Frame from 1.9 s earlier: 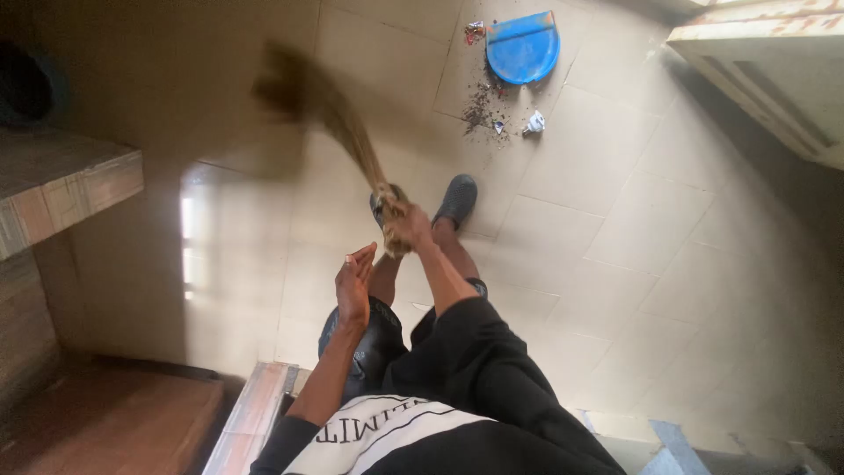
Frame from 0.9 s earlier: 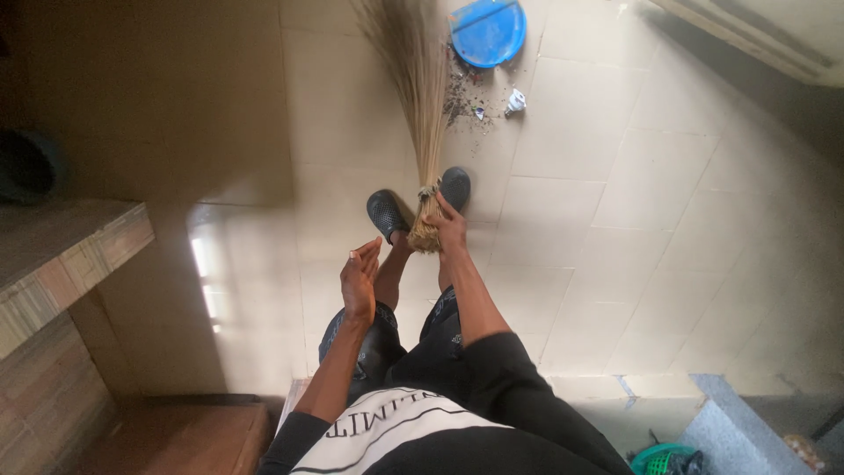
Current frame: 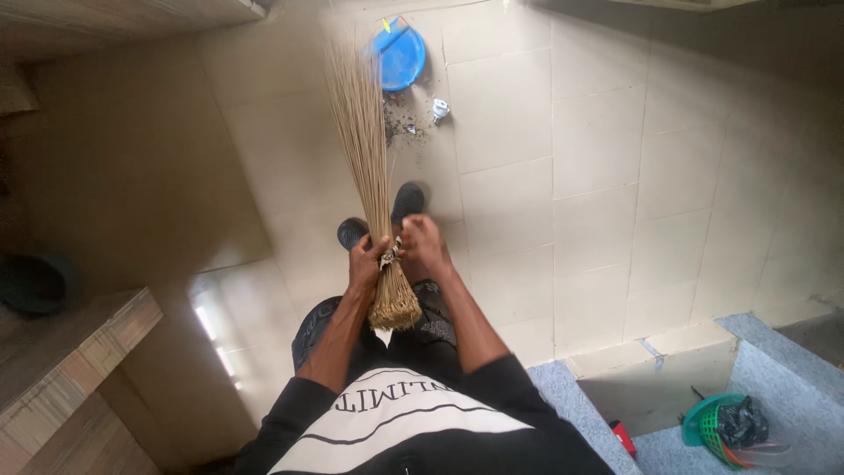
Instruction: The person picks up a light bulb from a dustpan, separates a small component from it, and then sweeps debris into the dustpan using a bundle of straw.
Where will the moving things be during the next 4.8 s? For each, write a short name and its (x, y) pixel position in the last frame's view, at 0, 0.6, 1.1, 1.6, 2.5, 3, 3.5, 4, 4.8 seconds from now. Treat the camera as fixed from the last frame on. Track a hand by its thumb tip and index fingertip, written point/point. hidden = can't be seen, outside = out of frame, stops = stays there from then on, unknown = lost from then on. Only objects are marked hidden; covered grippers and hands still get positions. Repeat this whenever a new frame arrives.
straw broom: (369, 172) (398, 157) (405, 138) (412, 100) (465, 40) (455, 56) (457, 65) stops
blue plastic dustpan: (398, 57) (398, 57) (398, 57) (398, 57) (398, 57) (398, 57) (350, 76) (343, 81) (353, 88)
left hand: (387, 237)/(385, 232) (388, 184)/(388, 180) (394, 149)/(399, 152) (398, 105)/(417, 113) (406, 92)/(415, 92) (380, 83)/(388, 86) (359, 99)/(365, 104) (339, 98)/(338, 104) (352, 107)/(345, 98)
right hand: (404, 221)/(407, 220) (390, 166)/(403, 137) (395, 142)/(409, 124) (410, 112)/(409, 81) (458, 72)/(467, 48) (441, 71)/(454, 39) (382, 88)/(377, 85) (370, 104)/(366, 99) (395, 94)/(392, 84)

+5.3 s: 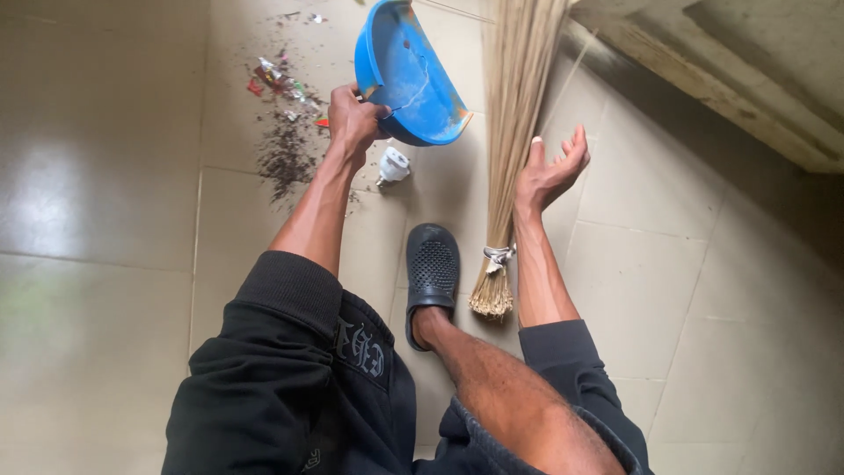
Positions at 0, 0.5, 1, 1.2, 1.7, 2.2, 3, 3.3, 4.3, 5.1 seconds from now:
straw broom: (514, 112) (514, 112) (519, 126) (520, 123) (523, 97) stops
blue plastic dustpan: (409, 77) (442, 95) (452, 98) (442, 97) (408, 78) (401, 55) (405, 86) stops
single thin broom straw: hidden hidden hidden hidden hidden hidden (400, 48) (386, 104) (349, 84) (367, 112)
left hand: (386, 110)/(381, 89) (404, 122)/(401, 104) (407, 124)/(405, 104) (404, 124)/(400, 105) (359, 92)/(345, 73) (354, 68)/(352, 58) (383, 81)/(398, 85) (382, 99)/(387, 105) (351, 88)/(356, 83) (365, 112)/(370, 111)
right hand: (536, 146)/(578, 133) (473, 128)/(542, 93) (498, 132)/(538, 109) (497, 131)/(548, 106) (440, 65)/(443, 43) (453, 53)/(450, 49) (395, 59)/(400, 56) (400, 49)/(405, 41) (365, 125)/(359, 115) (367, 133)/(369, 133)

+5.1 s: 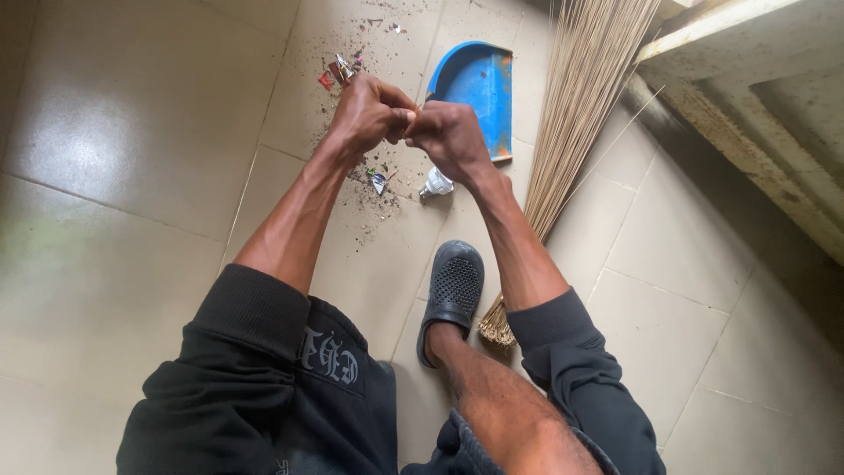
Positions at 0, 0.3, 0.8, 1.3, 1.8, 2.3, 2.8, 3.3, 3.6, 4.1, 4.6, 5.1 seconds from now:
single thin broom straw: (411, 113) (414, 91) (408, 77) (407, 79) (437, 93) (442, 92) (427, 99) (406, 105) (411, 102) (420, 104) (420, 107) (430, 109)
left hand: (410, 113)/(415, 113) (413, 102)/(417, 101) (415, 99)/(417, 88) (416, 91)/(418, 98) (431, 121)/(432, 134) (433, 129)/(433, 138) (426, 104)/(422, 99) (415, 102)/(413, 112) (422, 106)/(420, 117) (414, 97)/(414, 93) (419, 97)/(423, 93) (429, 115)/(433, 121)
right hand: (408, 134)/(409, 135) (415, 113)/(425, 104) (420, 113)/(418, 101) (421, 117)/(418, 108) (434, 114)/(436, 100) (431, 113)/(432, 112) (413, 136)/(415, 141) (417, 133)/(422, 140) (430, 111)/(434, 118) (424, 117)/(429, 114) (431, 121)/(431, 121) (434, 107)/(436, 100)

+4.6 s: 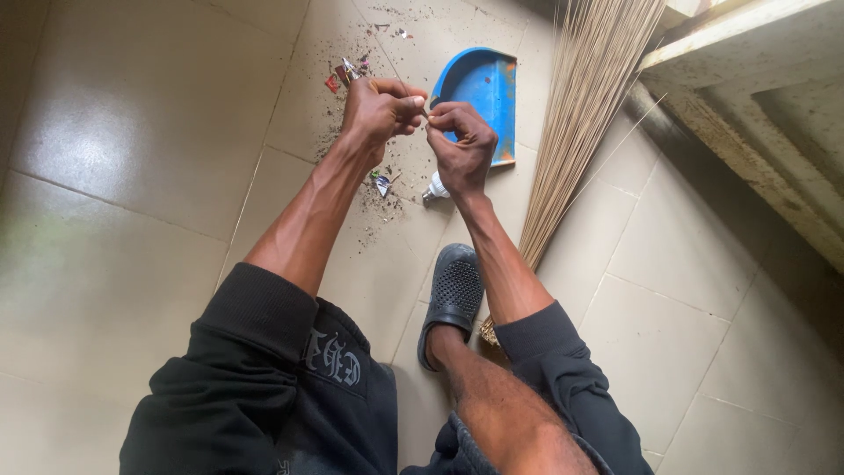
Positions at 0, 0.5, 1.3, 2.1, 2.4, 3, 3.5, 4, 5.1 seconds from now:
single thin broom straw: (422, 110) (432, 111) (421, 108) (435, 105) (432, 108) (423, 105) (433, 116) (434, 112) (430, 126)
left hand: (421, 99)/(424, 95) (430, 117)/(434, 123) (432, 109)/(429, 109) (431, 100)/(428, 97) (424, 99)/(425, 94) (418, 93)/(421, 93) (430, 119)/(432, 125) (426, 122)/(435, 130) (425, 120)/(430, 109)
right hand: (432, 123)/(433, 123) (436, 109)/(438, 103) (417, 130)/(418, 127) (441, 106)/(440, 107) (441, 109)/(439, 105) (434, 116)/(436, 116) (441, 110)/(441, 103) (436, 107)/(436, 104) (422, 125)/(420, 134)

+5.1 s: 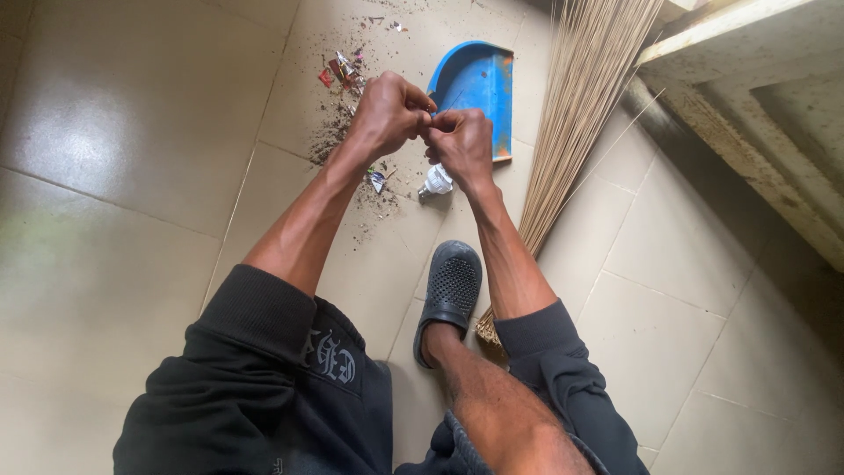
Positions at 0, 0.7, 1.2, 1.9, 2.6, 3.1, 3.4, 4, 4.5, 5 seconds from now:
left hand: (424, 115)/(430, 105) (422, 107)/(430, 108) (422, 96)/(424, 96) (425, 119)/(432, 122) (434, 115)/(437, 112) (430, 100)/(432, 102) (429, 100)/(430, 104) (429, 110)/(430, 116) (426, 115)/(428, 114) (418, 112)/(418, 114)
right hand: (422, 120)/(420, 129) (418, 134)/(422, 138) (432, 113)/(431, 107) (434, 109)/(433, 108) (433, 112)/(433, 113) (432, 110)/(431, 115) (437, 108)/(436, 110) (439, 104)/(435, 107) (440, 105)/(435, 105) (431, 121)/(428, 121)

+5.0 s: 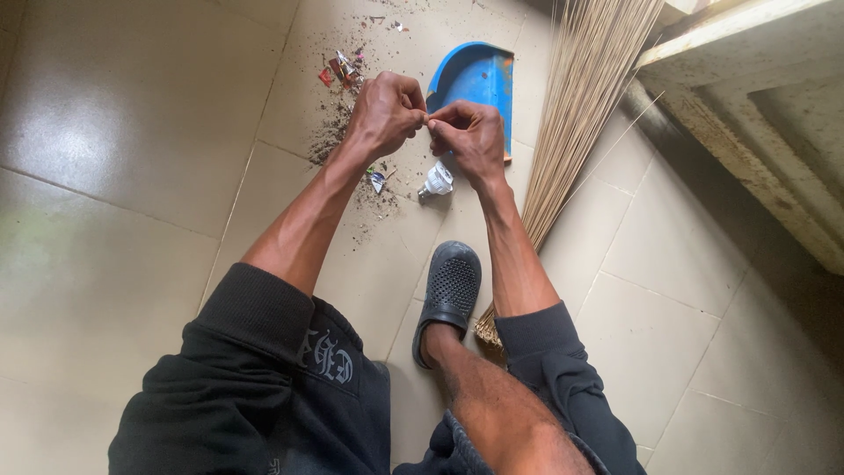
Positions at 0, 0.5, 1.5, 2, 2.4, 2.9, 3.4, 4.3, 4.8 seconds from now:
single thin broom straw: (426, 119) (420, 116) (424, 106) (429, 110) (423, 115) hidden hidden (450, 109) (456, 108)
left hand: (420, 110)/(420, 113) (405, 111)/(415, 109) (416, 104)/(419, 105) (425, 111)/(419, 104) (416, 117)/(414, 111) (411, 109)/(411, 107) (415, 112)/(411, 110) (448, 106)/(444, 104) (457, 98)/(454, 108)
right hand: (432, 119)/(430, 119) (426, 115)/(432, 121) (426, 107)/(435, 116) (426, 107)/(428, 107) (428, 117)/(423, 113) (404, 120)/(413, 102) (422, 119)/(419, 98) (449, 109)/(449, 107) (457, 108)/(460, 113)

